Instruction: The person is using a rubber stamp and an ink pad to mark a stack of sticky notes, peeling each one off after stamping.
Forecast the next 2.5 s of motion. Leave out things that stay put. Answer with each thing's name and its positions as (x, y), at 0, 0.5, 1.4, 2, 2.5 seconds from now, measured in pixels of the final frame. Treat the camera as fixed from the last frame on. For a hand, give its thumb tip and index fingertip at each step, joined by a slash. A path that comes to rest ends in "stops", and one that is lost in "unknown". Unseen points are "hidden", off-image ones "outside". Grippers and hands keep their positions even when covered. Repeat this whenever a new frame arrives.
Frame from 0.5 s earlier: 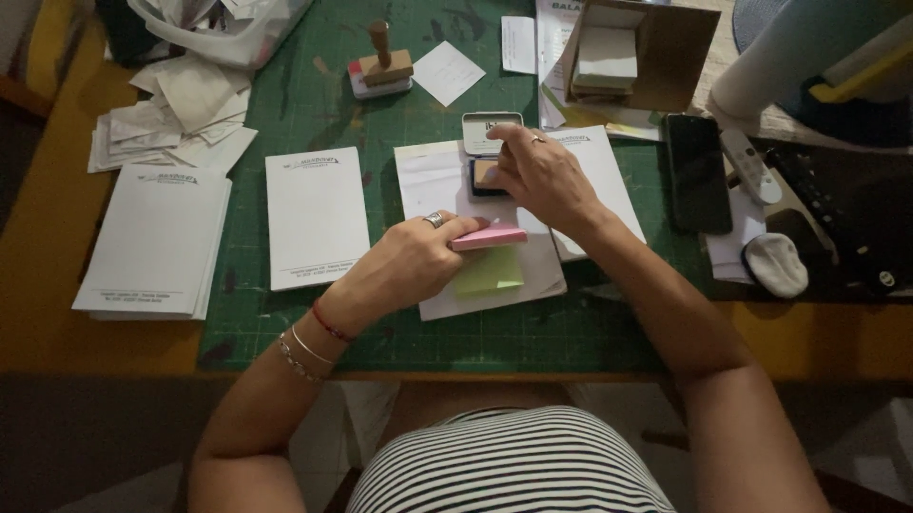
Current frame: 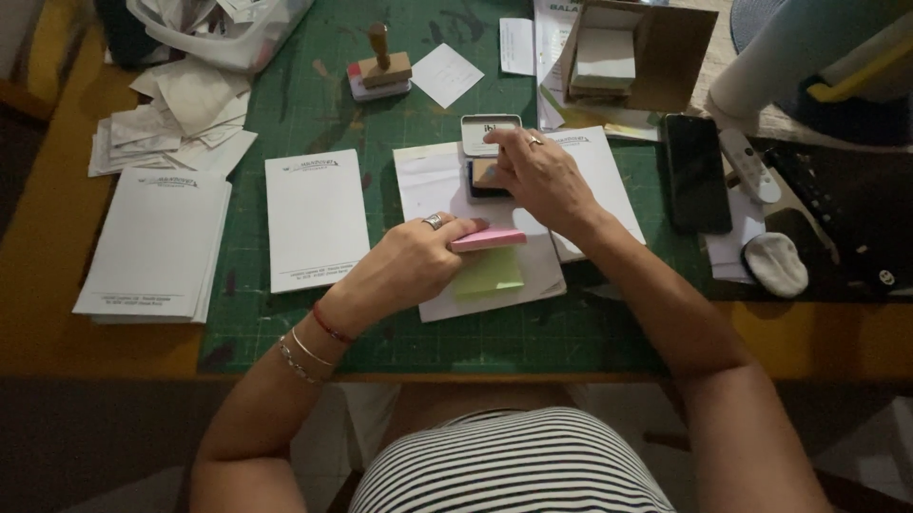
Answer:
wooden rubber stamp: (489, 174) (491, 176) (538, 260) (478, 287) (473, 289)
pink and green sticky note pad: (488, 251) (488, 252) (487, 252) (489, 223) (492, 223)
left hand: (470, 261)/(465, 255) (470, 258)/(461, 256) (467, 249)/(479, 234) (473, 253)/(468, 245) (472, 252)/(459, 251)
right hand: (497, 169)/(491, 138) (498, 173)/(493, 139) (549, 243)/(572, 211) (487, 276)/(491, 269) (486, 283)/(495, 276)

